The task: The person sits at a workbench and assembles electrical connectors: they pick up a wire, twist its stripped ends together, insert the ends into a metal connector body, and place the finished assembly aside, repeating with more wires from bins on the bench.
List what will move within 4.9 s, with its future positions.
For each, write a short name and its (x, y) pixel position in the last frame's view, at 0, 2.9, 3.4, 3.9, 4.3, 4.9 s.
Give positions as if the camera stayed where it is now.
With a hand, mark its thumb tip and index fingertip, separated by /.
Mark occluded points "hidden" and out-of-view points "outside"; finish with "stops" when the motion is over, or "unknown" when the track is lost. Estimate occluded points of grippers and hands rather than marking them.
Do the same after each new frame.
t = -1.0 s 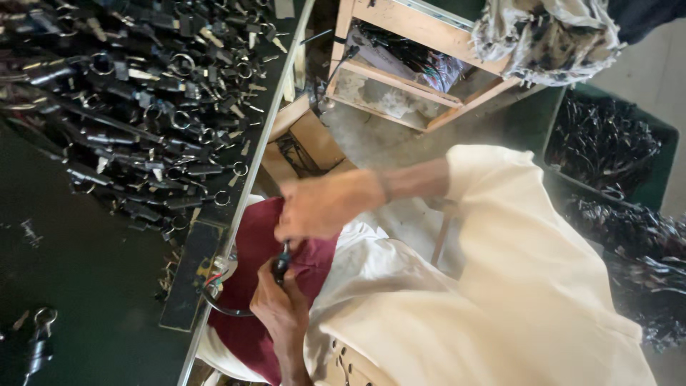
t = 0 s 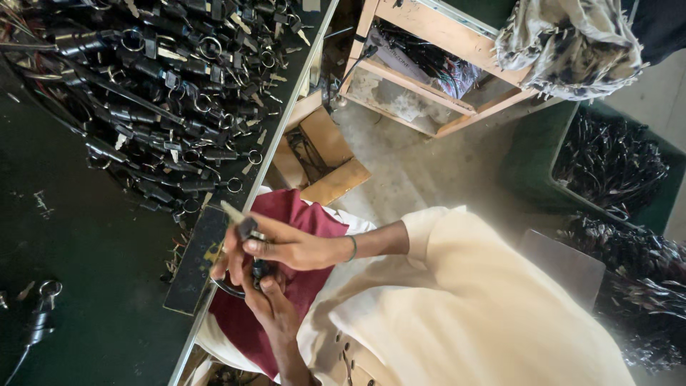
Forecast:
black ignition switch with wires: hidden hidden hidden (89, 150) (229, 361) (245, 344)
left hand: (262, 280)/(252, 255) (271, 309)/(273, 297) (271, 305)/(275, 293) (273, 328)/(269, 316) outside/(125, 373) (236, 355)/(256, 344)

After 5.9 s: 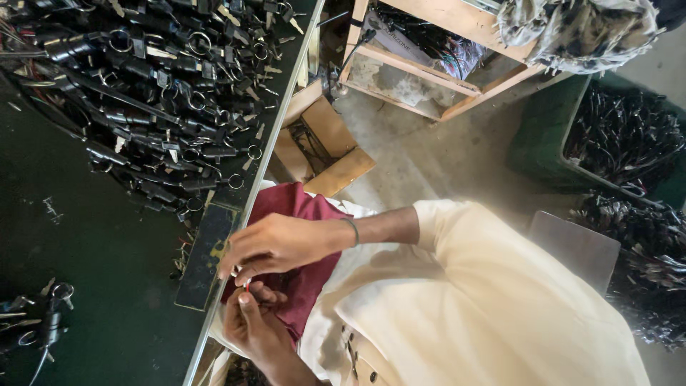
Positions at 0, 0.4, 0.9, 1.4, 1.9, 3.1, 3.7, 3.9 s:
black ignition switch with wires: (242, 283) (268, 296) (262, 263) (255, 254) (257, 257) (249, 255) stops
left hand: (248, 295)/(259, 285) (273, 307)/(275, 300) (249, 273)/(251, 258) (248, 248)/(267, 244) (245, 255)/(257, 242) (255, 257)/(234, 255) (262, 254)/(253, 253) (258, 256)/(252, 254)
right hand: (244, 289)/(224, 281) (240, 279)/(223, 282) (266, 225)/(255, 233) (230, 242)/(230, 245) (234, 238)/(232, 242) (245, 241)/(244, 238) (243, 247)/(242, 248) (245, 246)/(240, 247)

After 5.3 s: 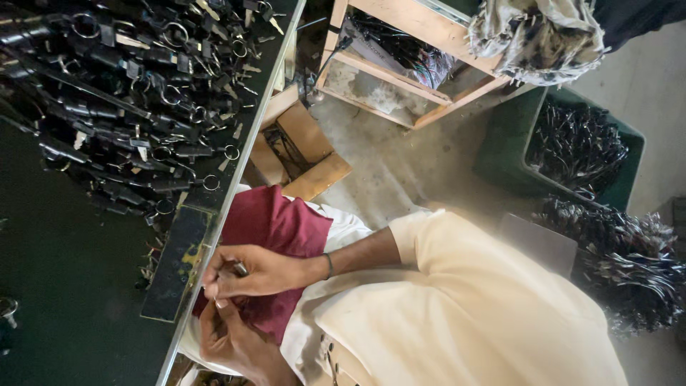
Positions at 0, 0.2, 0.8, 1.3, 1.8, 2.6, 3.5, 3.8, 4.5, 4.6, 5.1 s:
black ignition switch with wires: (221, 295) (223, 296) (213, 299) (246, 291) (256, 250) (245, 240) (250, 251) (252, 254) (263, 261) (264, 263) (266, 267)
left hand: (223, 295)/(226, 289) (230, 292)/(231, 291) (217, 303)/(222, 298) (234, 286)/(230, 280) (241, 245)/(243, 243) (226, 230)/(222, 235) (230, 250)/(233, 251) (228, 249)/(234, 249) (231, 257)/(238, 259) (231, 256)/(239, 259) (230, 271)/(242, 277)
right hand: (215, 291)/(213, 290) (216, 289)/(220, 290) (224, 295)/(203, 286) (239, 266)/(234, 273) (250, 219)/(253, 221) (247, 214)/(254, 215) (228, 233)/(239, 237) (229, 234)/(232, 237) (230, 241)/(233, 240) stops

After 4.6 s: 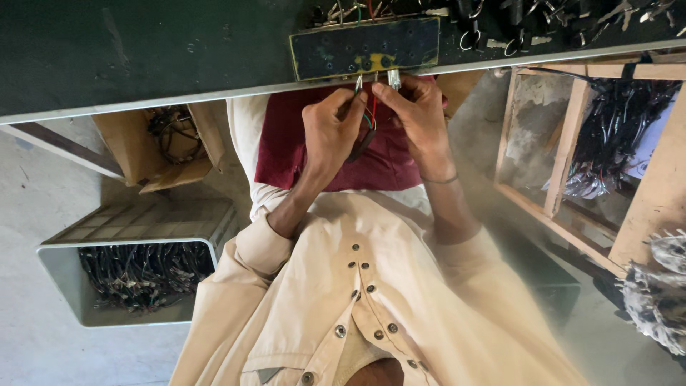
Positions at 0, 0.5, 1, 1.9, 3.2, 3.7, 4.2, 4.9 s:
black ignition switch with wires: (368, 134) (363, 136) (362, 137) (316, 123) (412, 130) (412, 130) (414, 137) (415, 140)
black-headed keys on a ring: hidden hidden hidden hidden (555, 87) (447, 88) (455, 99) (440, 125)
left hand: (363, 95)/(360, 104) (347, 102)/(343, 117) (348, 95)/(340, 116) (318, 84)/(310, 96) (432, 147)/(435, 113) (424, 147)/(424, 114) (427, 155)/(427, 115) (423, 160)/(429, 123)
right hand: (377, 85)/(376, 86) (378, 89)/(376, 88) (400, 113)/(385, 102) (337, 118)/(332, 105) (555, 104)/(578, 67) (488, 81)/(480, 60) (483, 107)/(498, 97) (448, 146)/(449, 110)

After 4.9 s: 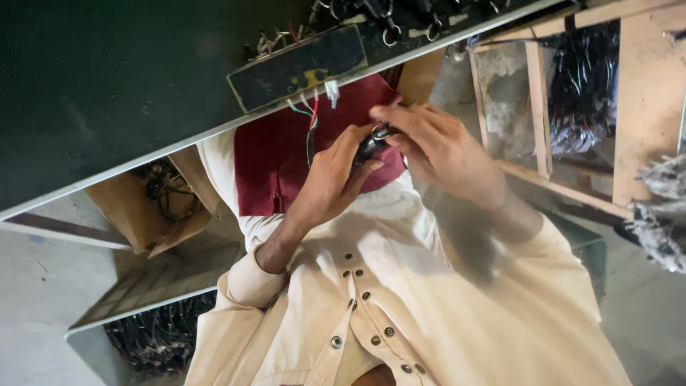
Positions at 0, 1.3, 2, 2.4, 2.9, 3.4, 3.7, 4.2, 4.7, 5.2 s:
black ignition switch with wires: (369, 146) outside outside outside hidden hidden hidden hidden hidden hidden
black ignition switch with wires: hidden hidden hidden hidden (284, 101) (318, 109) (307, 124) (338, 121) stops
black-headed keys on a ring: (390, 125) outside outside outside hidden hidden hidden hidden hidden hidden
left hand: (378, 163)/(372, 127) (125, 52)/outside (79, 175)/(121, 113) (207, 151)/(236, 131) (269, 88)/(300, 73) (312, 116)/(324, 105) (309, 115)/(317, 110) (336, 132)/(334, 115) (339, 135)/(335, 118) (336, 134)/(336, 131)
right hand: (395, 143)/(381, 110) (374, 133)/(371, 109) unknown

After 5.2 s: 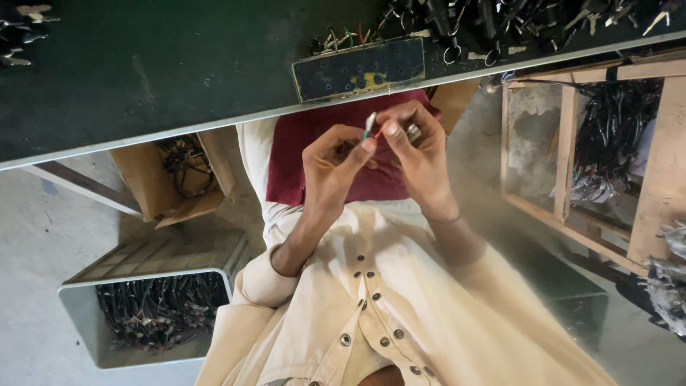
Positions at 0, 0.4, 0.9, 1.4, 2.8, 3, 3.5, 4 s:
black ignition switch with wires: (372, 136) (374, 140) (371, 147) stops
left hand: (372, 147)/(371, 144) (374, 149)/(377, 142) (371, 154)/(372, 145) (372, 151)/(373, 145) (362, 120)/(351, 124) (368, 119)/(355, 123) (370, 124)/(358, 128) (371, 108)/(357, 115)
right hand: (386, 126)/(386, 124) (384, 123)/(378, 124) (377, 137)/(380, 139) (385, 138)/(386, 141) (410, 124)/(404, 121) (412, 119)/(401, 120) (408, 119)/(395, 116) (396, 117)/(392, 132)

